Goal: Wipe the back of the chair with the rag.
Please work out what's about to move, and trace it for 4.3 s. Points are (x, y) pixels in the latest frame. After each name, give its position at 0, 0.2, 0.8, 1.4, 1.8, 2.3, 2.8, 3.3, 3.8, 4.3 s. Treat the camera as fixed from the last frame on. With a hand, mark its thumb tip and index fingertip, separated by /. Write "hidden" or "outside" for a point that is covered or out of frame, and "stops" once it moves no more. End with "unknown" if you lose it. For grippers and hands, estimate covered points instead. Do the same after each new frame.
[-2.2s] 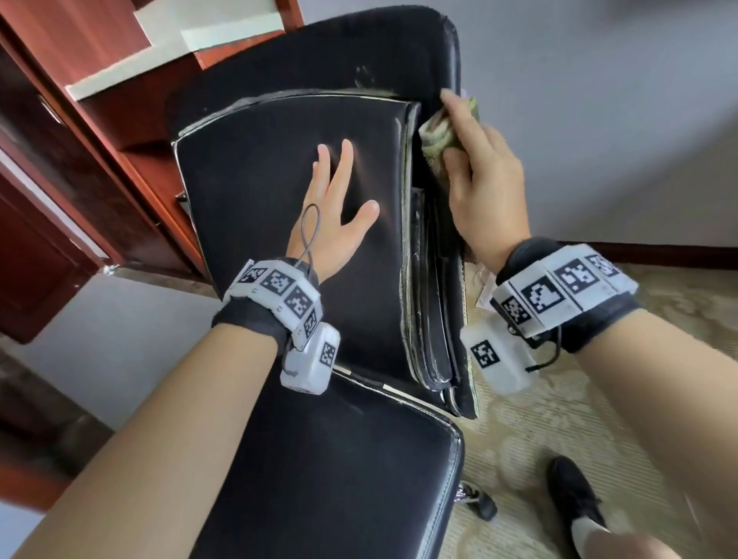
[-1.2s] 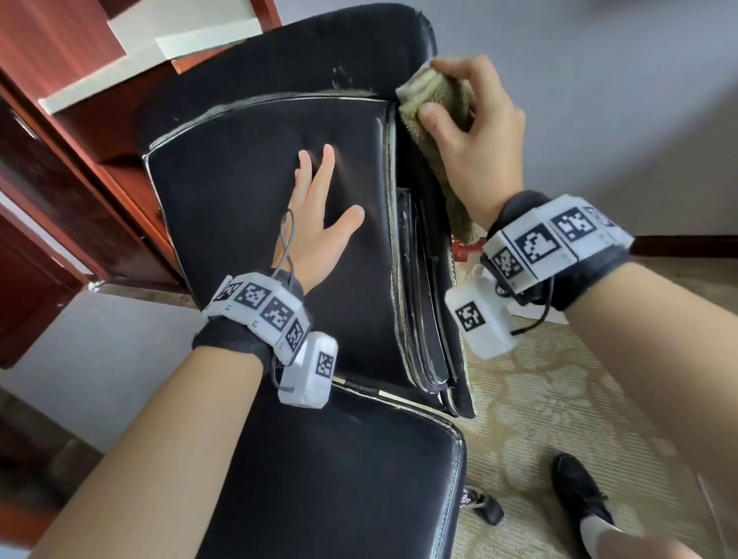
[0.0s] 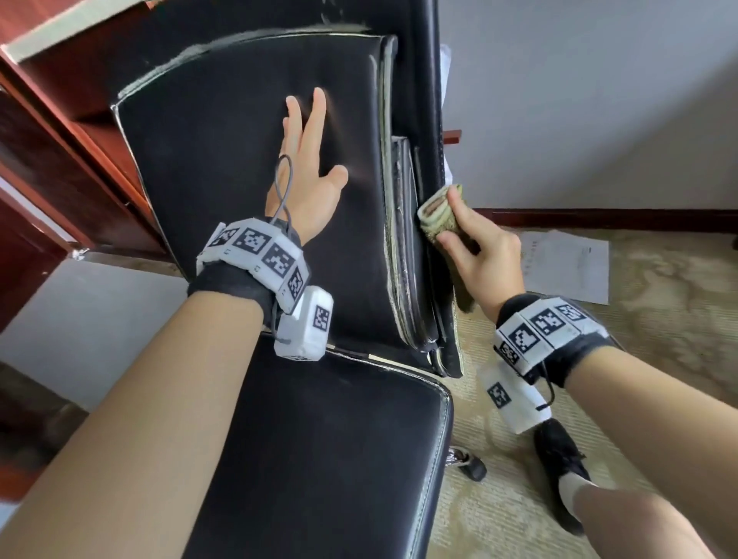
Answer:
green folded rag: (439, 221) (438, 183) (422, 91) (430, 208) (441, 155) (440, 252) (441, 259) (431, 197) (441, 285) (433, 279)
left hand: (333, 169)/(313, 89) (333, 169)/(312, 90) (335, 167)/(311, 88) (335, 177)/(311, 109) (355, 243)/(332, 179) (348, 240)/(329, 178) (350, 237)/(329, 177) (347, 240)/(331, 179) (350, 238)/(328, 178) (346, 237)/(325, 178)
right hand: (440, 235)/(453, 188) (442, 189)/(455, 142) (426, 121)/(433, 45) (433, 232)/(432, 177) (441, 163)/(456, 122) (435, 260)/(448, 240) (432, 264)/(445, 250) (422, 194)/(445, 181) (431, 289)/(446, 278) (425, 273)/(440, 263)

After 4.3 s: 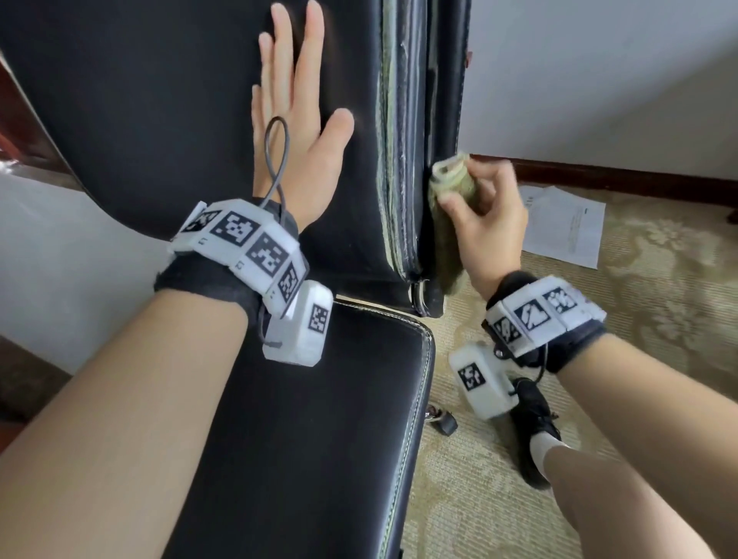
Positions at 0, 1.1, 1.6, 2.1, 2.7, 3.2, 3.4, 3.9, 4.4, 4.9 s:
green folded rag: (450, 202) (461, 32) (449, 215) (457, 115) (442, 240) (445, 208) (446, 230) (436, 259) (438, 296) (437, 241)
left hand: (335, 115)/(307, 5) (337, 119)/(306, 4) (340, 117)/outside (338, 131)/(300, 28) (349, 168)/(307, 83) (349, 168)/(304, 83) (352, 166)/(306, 83) (358, 189)/(308, 111) (359, 197)/(309, 121) (362, 207)/(312, 130)
right hand: (439, 193)/(465, 176) (456, 6)/outside (436, 208)/(456, 199) (448, 94)/(478, 68) (433, 231)/(452, 227) (439, 193)/(460, 181) (438, 221)/(457, 211) (441, 232)/(445, 218) (431, 280)/(443, 273) (429, 228)/(443, 202)

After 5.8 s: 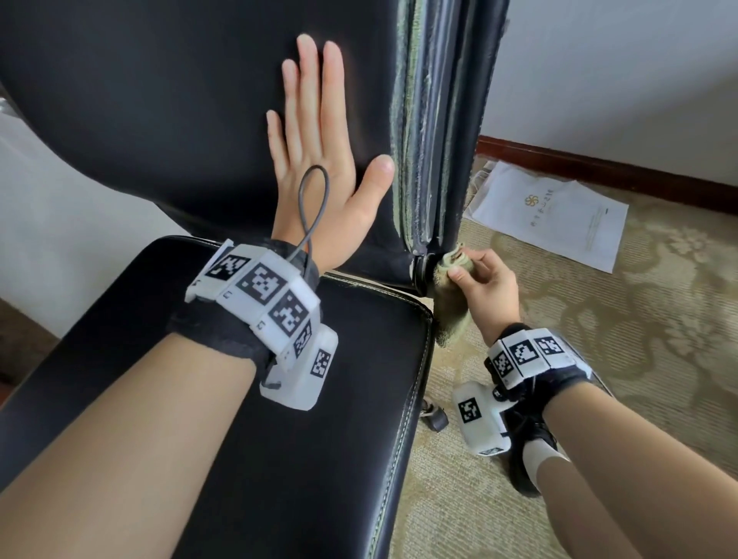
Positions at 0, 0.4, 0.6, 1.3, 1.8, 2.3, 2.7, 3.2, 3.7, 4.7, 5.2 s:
green folded rag: (450, 290) (455, 278) (463, 246) (457, 277) (446, 298) (442, 297) (439, 292) (435, 277) (434, 293) (441, 305) (431, 270)
left hand: (380, 157)/(319, 54) (380, 153)/(318, 53) (383, 150)/(317, 54) (391, 181)/(326, 125) (389, 177)/(326, 126) (389, 180)/(326, 128) (381, 187)/(320, 126) (386, 175)/(322, 126) (378, 185)/(317, 124) stops
right hand: (449, 270)/(457, 258) (447, 252)/(462, 219) (454, 224)/(473, 180) (453, 256)/(475, 218) (442, 285)/(452, 258) (436, 276)/(452, 255) (433, 283)/(446, 252) (426, 275)/(445, 245) (423, 297)/(434, 275) (440, 300)/(451, 281) (423, 270)/(447, 243)

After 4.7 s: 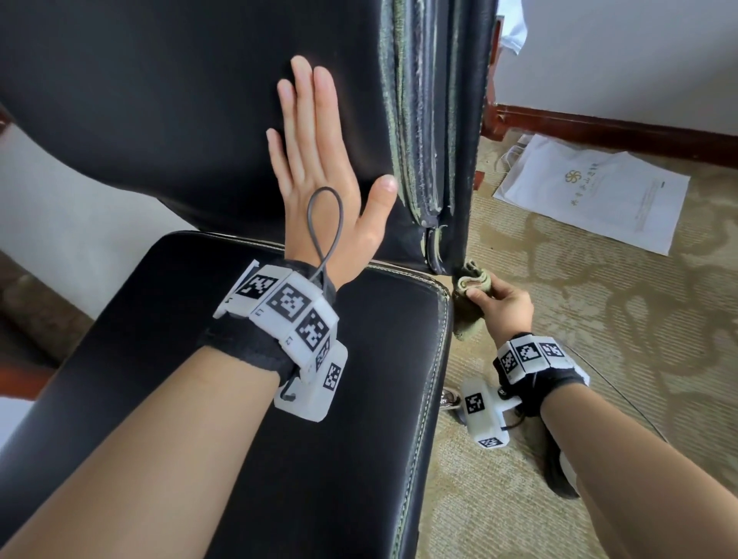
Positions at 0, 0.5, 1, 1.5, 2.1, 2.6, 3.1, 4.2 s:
green folded rag: (468, 295) (456, 257) (461, 225) (450, 245) (470, 253) (422, 187) (215, 98) hidden
black leather swivel chair: (277, 150) (277, 150) (277, 150) (277, 150) (277, 150) (277, 150) (264, 124) (315, 178)
left hand: (387, 161)/(315, 93) (390, 164)/(320, 95) (370, 196)/(318, 84) (365, 186)/(310, 75) (351, 203)/(324, 100) (416, 202)/(406, 186) (153, 1)/outside unknown
right hand: (467, 290)/(479, 269) (447, 257)/(474, 227) (447, 213)/(473, 189) (431, 248)/(442, 236) (462, 231)/(469, 220) (409, 130)/(462, 101) outside unknown

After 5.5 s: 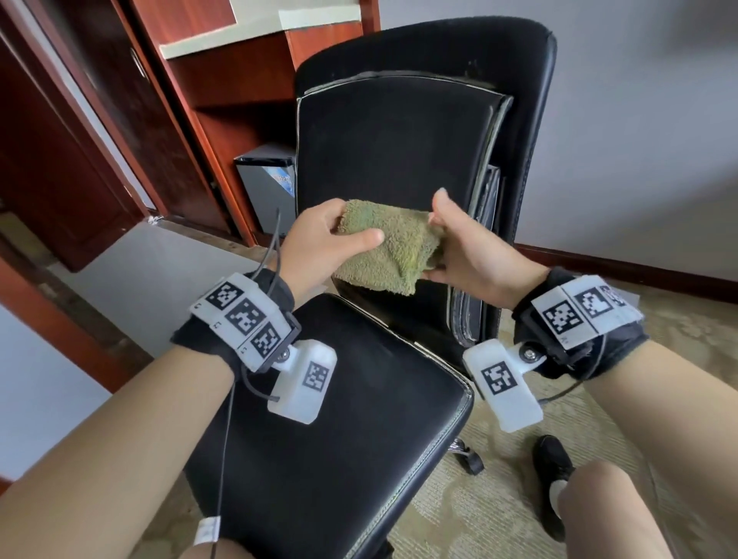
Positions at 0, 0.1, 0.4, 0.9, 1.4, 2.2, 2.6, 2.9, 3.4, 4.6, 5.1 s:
green folded rag: (387, 246) (388, 240) (435, 222) (539, 126) (531, 132) (524, 131) (529, 107) (485, 167) (503, 102) (470, 134) (465, 134)
left hand: (381, 230)/(375, 222) (390, 225)/(376, 222) (426, 211)/(399, 195) (432, 218)/(429, 181) (436, 242)/(443, 195) (435, 241)/(442, 195) (437, 242)/(442, 196) (440, 237)/(443, 196) (440, 241)/(443, 197) (440, 243)/(444, 203) (410, 183)/(414, 164)
right hand: (422, 196)/(386, 224) (398, 235)/(391, 227) (436, 219)/(437, 200) (547, 145)/(557, 124) (542, 153)/(560, 122) (493, 167)/(516, 132) (516, 146)/(522, 103) (483, 190)/(476, 170) (499, 116)/(499, 73) (470, 166)/(480, 118) (464, 167)/(476, 119)

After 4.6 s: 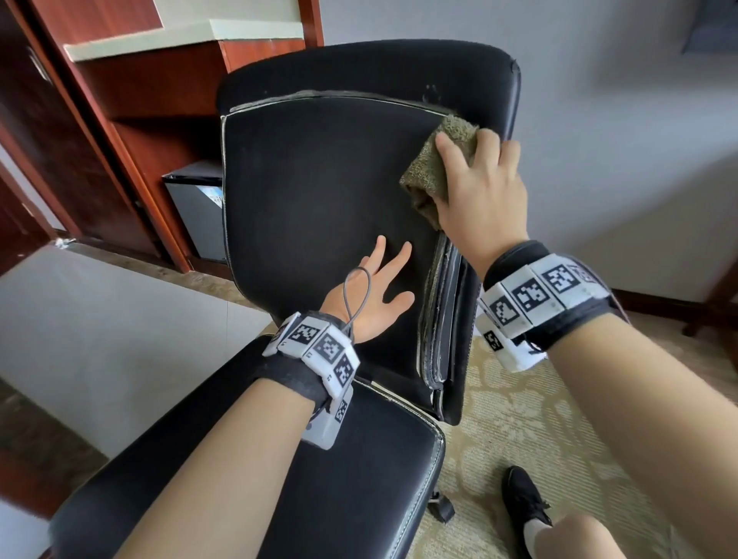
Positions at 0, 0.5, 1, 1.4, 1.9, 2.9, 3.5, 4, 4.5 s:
green folded rag: (438, 167) (434, 167) (441, 171) (446, 166) (436, 145) (442, 138) (448, 122) (411, 204) (427, 164)
left hand: (409, 291)/(410, 243) (372, 223)/(375, 200) (419, 163)/(389, 134) (440, 159)/(434, 137) (434, 171)/(450, 107) (446, 161)/(452, 115) (453, 141)/(457, 102) (416, 235)/(430, 198) (444, 173)/(442, 131)
right hand: (440, 203)/(449, 150) (434, 204)/(446, 150) (520, 149)/(535, 114) (499, 162)/(519, 89) (495, 167)/(517, 94) (482, 195)/(513, 116) (481, 198)/(506, 124) stops

